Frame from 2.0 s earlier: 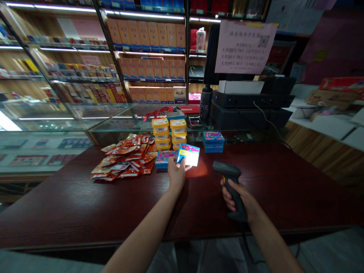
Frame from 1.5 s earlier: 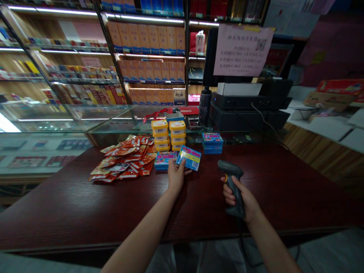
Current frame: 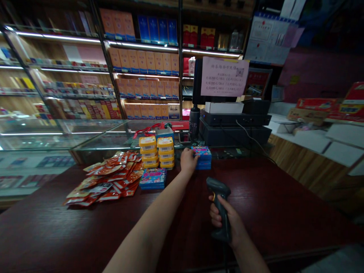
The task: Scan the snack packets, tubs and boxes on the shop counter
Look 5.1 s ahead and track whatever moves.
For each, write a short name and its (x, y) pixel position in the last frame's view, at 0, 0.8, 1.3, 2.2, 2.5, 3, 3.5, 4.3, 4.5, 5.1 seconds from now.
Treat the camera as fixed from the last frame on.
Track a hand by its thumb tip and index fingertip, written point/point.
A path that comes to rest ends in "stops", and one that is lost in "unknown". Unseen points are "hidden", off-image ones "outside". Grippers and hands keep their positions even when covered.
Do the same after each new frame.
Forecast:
flat blue and pink candy box: (154, 177) (154, 177) (168, 179) (175, 173) (175, 173) (178, 171) (201, 149) stops
left hand: (198, 156)/(196, 154) (168, 186)/(162, 173) (171, 183)/(176, 178) (173, 178)/(168, 179) (173, 178)/(169, 179) (176, 176)/(173, 174) (200, 152)/(202, 151) (196, 152)/(197, 152) (195, 152)/(197, 153) (182, 185)/(185, 176)
right hand: (218, 196)/(211, 199) (217, 199)/(213, 201) (217, 199)/(212, 200) (213, 204)/(209, 206) (214, 203)/(209, 205) (218, 198)/(211, 199) stops

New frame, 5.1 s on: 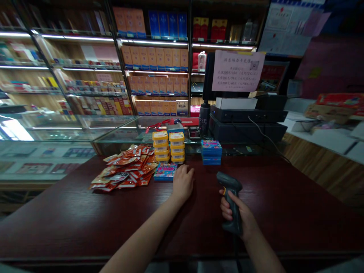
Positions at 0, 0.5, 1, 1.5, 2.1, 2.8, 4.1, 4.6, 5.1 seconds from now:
flat blue and pink candy box: (166, 171) (168, 170) (176, 162) (189, 166) (188, 166) (199, 143) (212, 141) stops
flat blue and pink candy box: hidden hidden hidden (163, 173) (163, 173) (163, 173) (163, 173) (163, 173) (176, 172)
left hand: (192, 178)/(195, 169) (181, 177)/(179, 169) (171, 165)/(172, 166) (179, 167)/(176, 169) (179, 167)/(175, 168) (196, 150)/(197, 147) (206, 146)/(206, 145) (186, 176)/(183, 170) (181, 175)/(173, 169)

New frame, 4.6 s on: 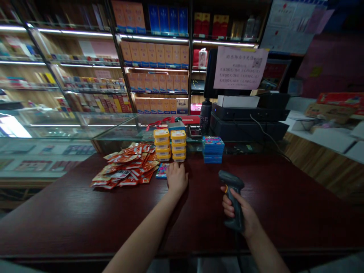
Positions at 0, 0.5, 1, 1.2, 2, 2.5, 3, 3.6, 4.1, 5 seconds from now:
flat blue and pink candy box: (163, 171) (177, 170) (191, 169) (189, 168) (187, 166) (188, 161) (214, 137) stops
left hand: (187, 173)/(184, 167) (183, 173)/(174, 167) (186, 165)/(189, 163) (189, 167)/(188, 164) (186, 166)/(185, 164) (188, 166)/(181, 158) (215, 139)/(220, 135) (211, 144)/(210, 142) (208, 143)/(208, 139) (171, 140)/(174, 137)

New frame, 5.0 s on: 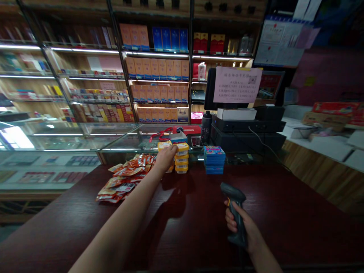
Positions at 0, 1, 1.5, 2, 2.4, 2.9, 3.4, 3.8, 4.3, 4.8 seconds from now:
dark gray barcode scanner: (235, 209) (232, 214) (234, 212) (240, 209) (243, 206) (243, 207) (241, 208) (235, 212) (232, 215) (232, 215)
small yellow snack tub: (181, 147) (191, 181) (192, 182) (203, 183) (219, 177) (222, 179) stops
small yellow snack tub: (181, 155) (181, 155) (181, 155) (181, 155) (181, 155) (181, 155) (182, 155) (189, 175) (191, 181) (191, 181)
left hand: (175, 153)/(178, 150) (185, 186)/(190, 179) (187, 188)/(192, 183) (199, 190)/(200, 182) (215, 184)/(217, 175) (198, 172)/(199, 167) (177, 159)/(180, 157) (183, 178)/(188, 173) (187, 185)/(191, 180) (187, 185)/(190, 181)
right hand: (232, 203)/(226, 204) (229, 211)/(223, 213) (232, 209)/(226, 209) (239, 204)/(232, 203) (242, 201)/(236, 201) (242, 202)/(235, 202) (239, 203)/(233, 203) (234, 207)/(224, 206) (231, 212)/(224, 214) (231, 211)/(224, 213)

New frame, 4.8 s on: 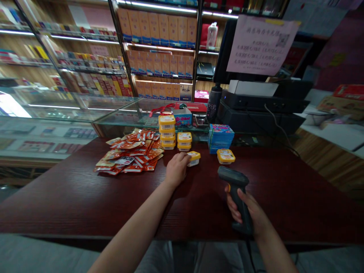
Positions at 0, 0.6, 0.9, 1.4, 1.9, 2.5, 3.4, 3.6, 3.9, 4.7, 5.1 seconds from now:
dark gray barcode scanner: (237, 193) (250, 187) (250, 186) (250, 187) (250, 187) (249, 188) (242, 191) (237, 195) (236, 194) (244, 191) (247, 188)
small yellow snack tub: (193, 158) (215, 157) (232, 148) (230, 148) (228, 148) (230, 153) stops
small yellow snack tub: (184, 137) (184, 137) (184, 137) (184, 137) (184, 137) (184, 137) (191, 149) (193, 158) (195, 159) (198, 157) (229, 139)
left hand: (188, 162)/(192, 158) (208, 163)/(212, 159) (225, 154)/(228, 152) (223, 158)/(225, 151) (227, 162)/(220, 149) (212, 159)/(210, 150) (187, 153)/(190, 149) (189, 160)/(193, 156) (190, 163)/(195, 159) (192, 162)/(195, 158) (221, 146)/(225, 142)
right hand: (236, 190)/(228, 191) (253, 180)/(240, 179) (251, 180)/(240, 180) (251, 180)/(241, 180) (251, 180)/(241, 179) (248, 182)/(239, 181) (242, 186)/(231, 185) (237, 190)/(225, 187) (235, 189)/(227, 192) (244, 184)/(233, 184) (248, 182)/(238, 182)

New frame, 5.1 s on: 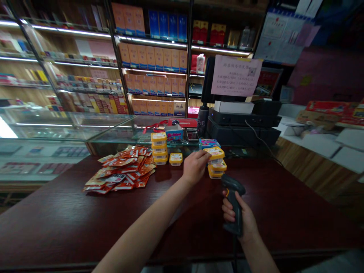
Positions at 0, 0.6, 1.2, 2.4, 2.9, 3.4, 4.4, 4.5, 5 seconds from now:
dark gray barcode scanner: (234, 200) (235, 201) (233, 202) (224, 207) (225, 206) (230, 204) (231, 204) (231, 204) (228, 205)
small yellow snack tub: (176, 159) (176, 159) (176, 159) (187, 177) (186, 175) (212, 151) (220, 151) stops
left hand: (208, 160)/(211, 157) (215, 164)/(218, 160) (172, 167)/(175, 162) (181, 180)/(184, 176) (179, 179)/(181, 175) (204, 157)/(206, 154) (209, 162)/(210, 150) (199, 162)/(201, 152) (151, 145)/(154, 138)
right hand: (233, 193)/(225, 194) (234, 193)/(226, 193) (231, 196)/(223, 196) (224, 200)/(216, 206) (225, 198)/(217, 202) (229, 194)/(221, 197) (229, 194)/(222, 197) (229, 195)/(222, 198) (226, 196)/(220, 199)

